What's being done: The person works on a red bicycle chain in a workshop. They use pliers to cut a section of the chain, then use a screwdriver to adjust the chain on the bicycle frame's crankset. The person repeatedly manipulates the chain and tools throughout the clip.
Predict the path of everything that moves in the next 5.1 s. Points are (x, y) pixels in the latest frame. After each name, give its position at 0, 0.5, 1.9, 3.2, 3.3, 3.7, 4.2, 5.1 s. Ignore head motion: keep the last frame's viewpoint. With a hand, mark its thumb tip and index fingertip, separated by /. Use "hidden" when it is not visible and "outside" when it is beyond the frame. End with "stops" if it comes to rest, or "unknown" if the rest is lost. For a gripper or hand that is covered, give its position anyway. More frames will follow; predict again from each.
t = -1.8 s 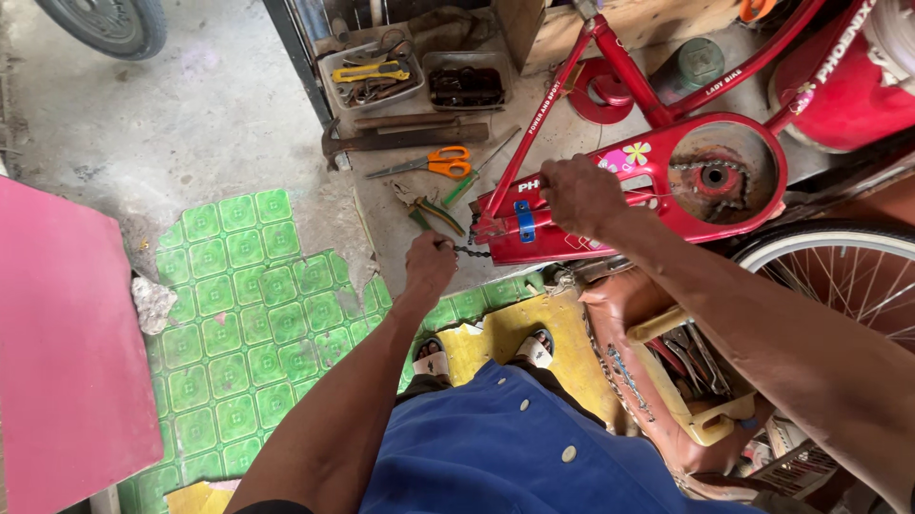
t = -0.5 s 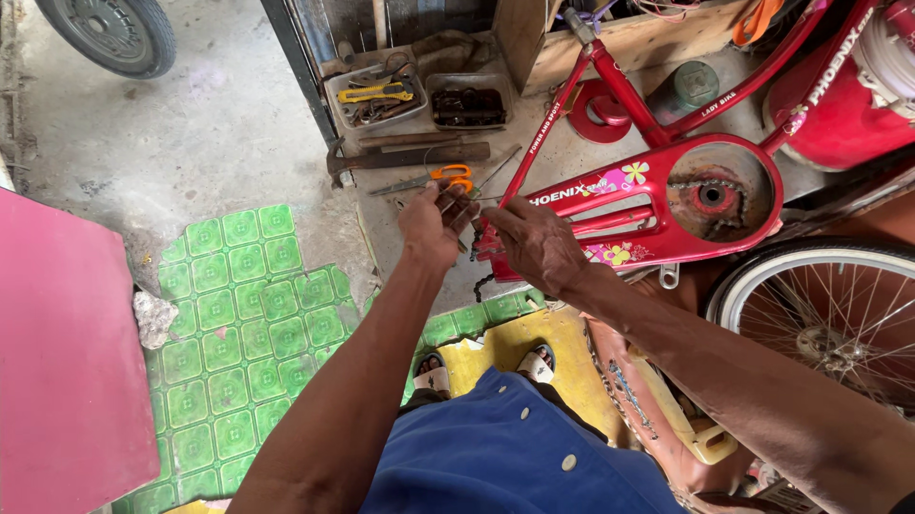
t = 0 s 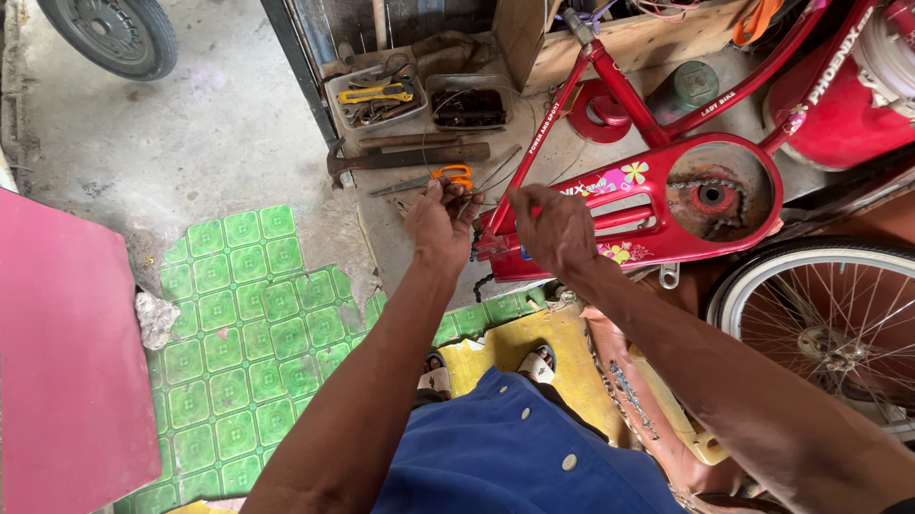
thin metal wire: (493, 178) (496, 183) (510, 207) (496, 149) (500, 143) (505, 164) (517, 191) (508, 214)
left hand: (430, 180)/(446, 180) (447, 180)/(458, 181) (405, 189)/(422, 189) (441, 168)/(459, 176) (449, 170)/(468, 180) (465, 181)/(478, 191) (434, 181)/(440, 186) (400, 188)/(414, 184)
right hand: (518, 194)/(518, 200) (534, 190)/(540, 170) (606, 176)/(605, 170) (520, 169)/(513, 157) (524, 165)/(516, 152) (532, 170)/(524, 163) (620, 124)/(616, 128) (580, 180)/(566, 175)

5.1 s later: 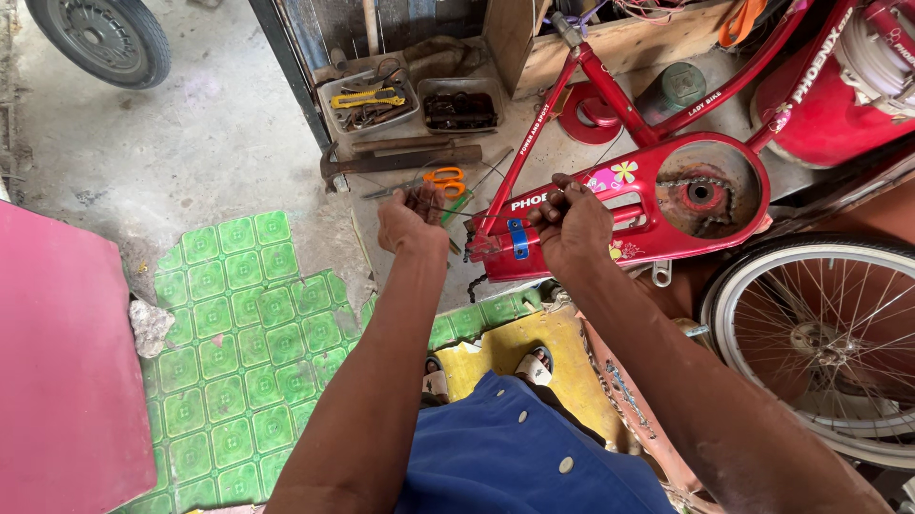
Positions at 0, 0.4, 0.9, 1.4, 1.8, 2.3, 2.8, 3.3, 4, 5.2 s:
thin metal wire: (500, 216) (496, 210) (517, 185) (497, 198) (499, 193) (501, 197) (531, 156) (503, 157) (499, 199) (530, 161)
left hand: (392, 191)/(407, 187) (379, 188)/(390, 189) (478, 174)/(473, 181) (470, 156)/(467, 160) (449, 166)/(459, 175) (453, 153)/(466, 174) (480, 183)/(471, 192) (462, 170)/(457, 182) (488, 181)/(487, 198) (500, 194)/(498, 198)
right hand: (570, 180)/(557, 175) (585, 174)/(569, 170) (576, 156)/(573, 132) (542, 219)/(529, 215) (537, 213)/(522, 211) (529, 196)/(516, 180) (604, 126)/(592, 104) (566, 161)/(543, 164) (493, 209)/(501, 186) (562, 124)/(554, 101)

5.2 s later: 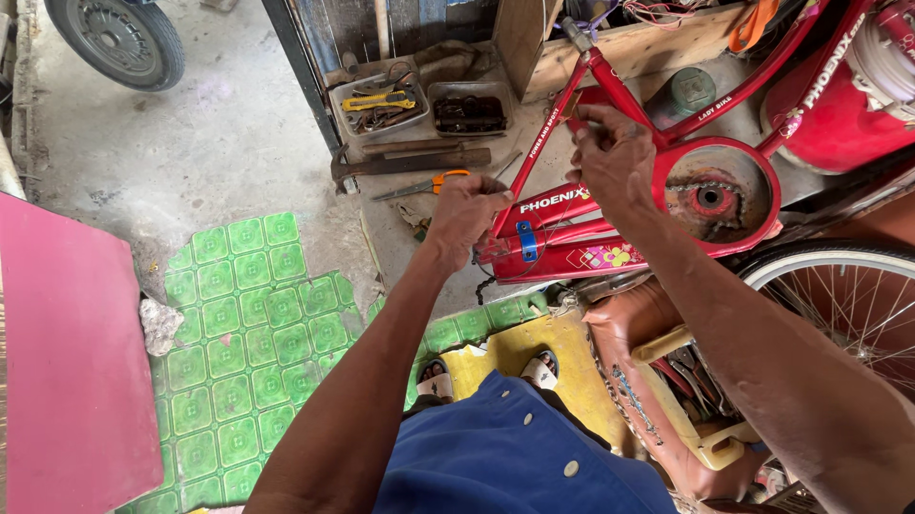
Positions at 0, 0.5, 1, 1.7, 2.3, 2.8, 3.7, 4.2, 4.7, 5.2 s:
thin metal wire: (540, 164) (546, 200) (550, 223) (536, 215) (525, 220) (530, 226) (540, 236) (533, 233) (524, 223) (522, 217)
left hand: (510, 196)/(508, 201) (513, 194)/(524, 174) (509, 199)/(528, 185) (515, 198)/(512, 194) (508, 185)/(509, 189) (508, 188)/(511, 192) (515, 197)/(517, 193) (506, 194)/(514, 194) (510, 188)/(507, 188) (502, 183)/(499, 181)
right hand: (573, 127)/(565, 104) (543, 172)/(532, 163) (537, 192)/(529, 194) (531, 219)/(542, 210) (545, 202)/(538, 162) (540, 197)/(525, 175) (548, 178)/(545, 152) (530, 207)/(534, 191) (534, 199)/(523, 181) (534, 196)/(539, 147)

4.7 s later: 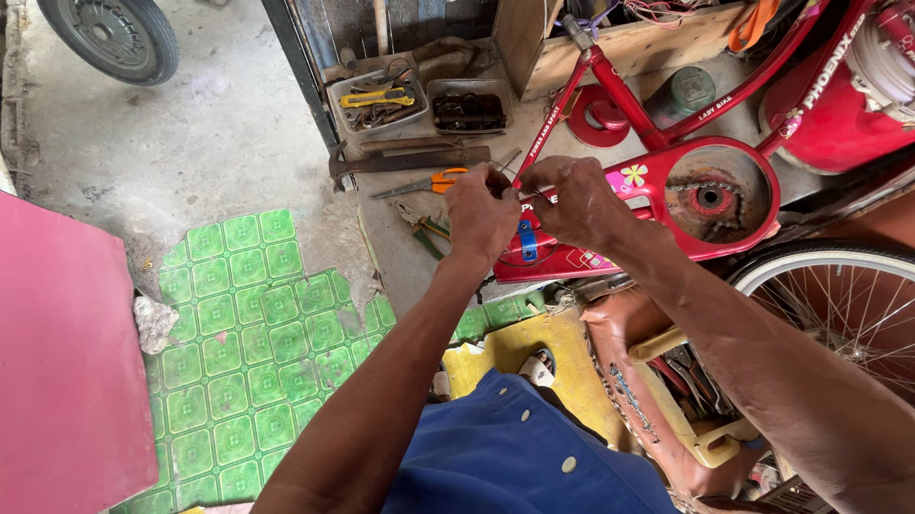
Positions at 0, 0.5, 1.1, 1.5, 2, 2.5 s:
thin metal wire: (523, 223) (521, 216) (527, 219) (529, 223) (544, 221) (554, 214)
left hand: (510, 187)/(506, 187) (502, 182)/(499, 180) (506, 184)/(503, 183) (508, 190)/(505, 191) (520, 201)/(500, 155) (529, 199)/(522, 205)
right hand: (533, 198)/(523, 180) (534, 196)/(539, 146) (535, 201)/(526, 174) (536, 200)/(530, 180) (545, 190)/(541, 185) (555, 175)/(548, 170)

